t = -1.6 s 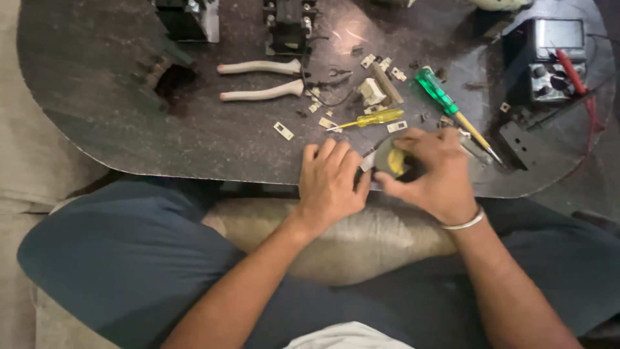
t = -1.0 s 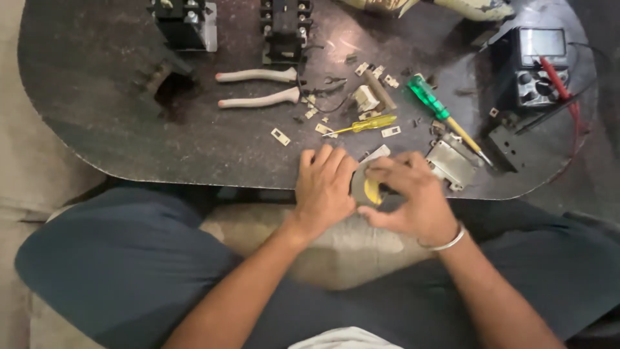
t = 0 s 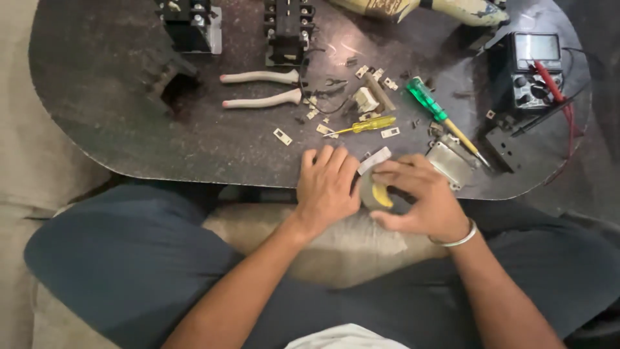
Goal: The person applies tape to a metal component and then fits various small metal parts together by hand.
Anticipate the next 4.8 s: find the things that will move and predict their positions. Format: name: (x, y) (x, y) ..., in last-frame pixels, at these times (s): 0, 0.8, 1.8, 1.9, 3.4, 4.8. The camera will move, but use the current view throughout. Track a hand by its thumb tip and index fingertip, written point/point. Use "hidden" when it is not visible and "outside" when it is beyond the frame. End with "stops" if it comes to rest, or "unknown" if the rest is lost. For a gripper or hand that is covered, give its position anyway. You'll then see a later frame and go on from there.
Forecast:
round grey sandpaper disc with yellow back: (379, 192) (398, 167) (395, 172) (395, 171) (380, 167) (378, 171)
rectangular silver metal core piece: (373, 161) (366, 161) (412, 158) (409, 158) (380, 146) (367, 172)
left hand: (361, 180)/(353, 171) (352, 172)/(349, 152) (386, 190)/(383, 163) (386, 190)/(380, 165) (377, 195)/(361, 144) (377, 194)/(365, 143)
right hand: (377, 218)/(378, 181) (404, 158)/(408, 168) (412, 169)/(417, 158) (408, 171)/(416, 161) (388, 168)/(379, 142) (374, 188)/(372, 160)

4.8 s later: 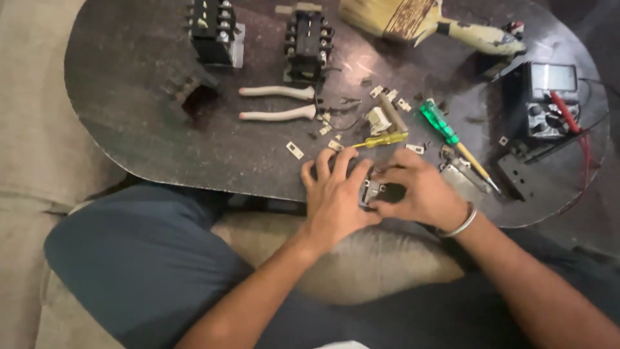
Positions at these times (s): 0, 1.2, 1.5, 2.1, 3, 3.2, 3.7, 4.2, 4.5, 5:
round grey sandpaper disc with yellow back: (382, 191) (386, 189) (382, 187) (384, 185) (387, 184) stops
rectangular silver metal core piece: (370, 191) (383, 172) (374, 185) (380, 180) (387, 163) (391, 159) (390, 158) (389, 158) (381, 169) (393, 163)
left hand: (379, 214)/(369, 163) (389, 211)/(372, 162) (390, 207)/(372, 161) (389, 205)/(360, 153) (391, 201)/(361, 151) (392, 200)/(361, 153) (393, 201)/(358, 155) (394, 201)/(362, 156) (395, 201)/(363, 151) (402, 204)/(363, 150)
right hand: (377, 208)/(376, 179) (383, 185)/(393, 158) (384, 194)/(388, 169) (386, 200)/(391, 174) (394, 181)/(401, 161) (391, 171)/(404, 148) (391, 168)/(402, 145) (390, 169)/(401, 147) (385, 189)/(388, 164) (401, 167)/(395, 150)

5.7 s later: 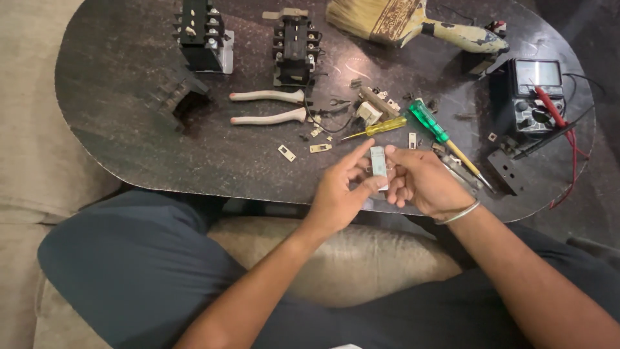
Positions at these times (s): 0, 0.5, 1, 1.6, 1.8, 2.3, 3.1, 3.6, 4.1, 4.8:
round grey sandpaper disc with yellow back: (376, 181) (376, 181) (376, 178) (377, 175) (377, 172) (377, 168) (381, 174) stops
rectangular silver metal core piece: (379, 167) (390, 174) (393, 181) (380, 173) (375, 169) (373, 171) (385, 164) (385, 162) (387, 160) (378, 183)
left hand: (383, 182)/(374, 140) (392, 204)/(383, 146) (395, 215)/(386, 152) (374, 197)/(352, 165) (389, 222)/(378, 188) (379, 236)/(379, 194) (369, 214)/(379, 195) stops
right hand: (393, 148)/(386, 172) (402, 156)/(394, 168) (412, 170)/(396, 169) (381, 188)/(380, 166) (377, 184)/(373, 163) (382, 188)/(367, 170) (389, 178)/(380, 158) (395, 179)/(383, 159) (393, 175)/(383, 154) (390, 200)/(377, 182)

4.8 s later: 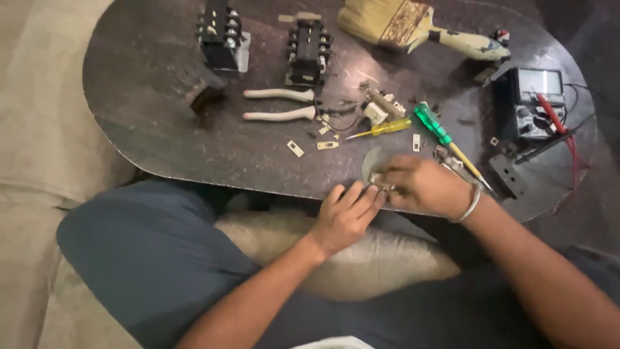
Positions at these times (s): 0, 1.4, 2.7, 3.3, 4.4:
round grey sandpaper disc with yellow back: (386, 172) (386, 172) (385, 169) (380, 178) (373, 179)
rectangular silver metal core piece: (382, 182) (410, 171) (376, 170) (384, 167) (381, 173)
left hand: (371, 209)/(382, 194) (371, 210)/(383, 195) (373, 209)/(383, 193) (386, 204)/(362, 164) (383, 205)/(368, 159)
right hand: (393, 199)/(380, 181) (426, 168)/(401, 159) (382, 185)/(377, 171) (392, 186)/(379, 158) (389, 191)/(380, 158)

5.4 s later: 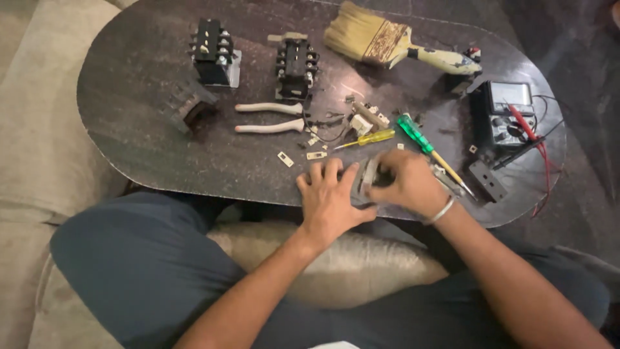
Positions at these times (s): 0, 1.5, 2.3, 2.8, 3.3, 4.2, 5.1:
right hand: (369, 191)/(378, 169) (371, 184)/(387, 174) (371, 192)/(382, 171) (372, 205)/(374, 175) (373, 198)/(378, 168) (375, 191)/(388, 178) (369, 200)/(377, 163)

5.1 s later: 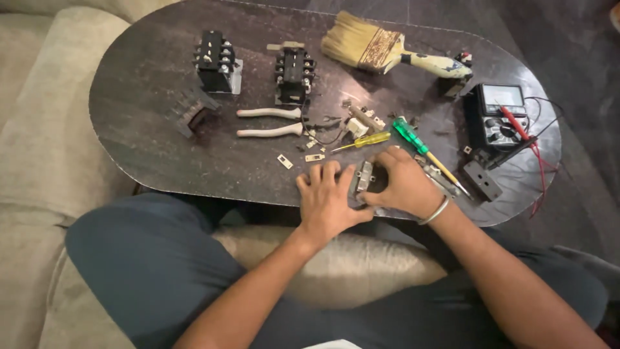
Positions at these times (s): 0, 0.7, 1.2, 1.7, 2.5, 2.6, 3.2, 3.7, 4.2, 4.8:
round grey sandpaper disc with yellow back: (362, 185) (365, 186) (364, 185) (367, 182) (373, 181) (375, 181) (385, 179) (378, 174) (376, 181) (378, 185)
rectangular silver metal core piece: (364, 179) (405, 158) (412, 168) (394, 167) (336, 175) (338, 176) (350, 178) stops
left hand: (369, 214)/(353, 168) (371, 211)/(353, 167) (371, 210)/(354, 166) (376, 202)/(359, 159) (336, 182)/(336, 168) (338, 184)/(340, 169) (352, 187)/(353, 170) stops
right hand: (364, 198)/(371, 162) (436, 144)/(384, 167) (442, 150)/(387, 180) (422, 151)/(374, 171) (363, 204)/(374, 162) (362, 203)/(372, 160) (378, 162)/(386, 145) (373, 160)/(379, 148) (370, 167)/(371, 156) (374, 167)/(374, 158)

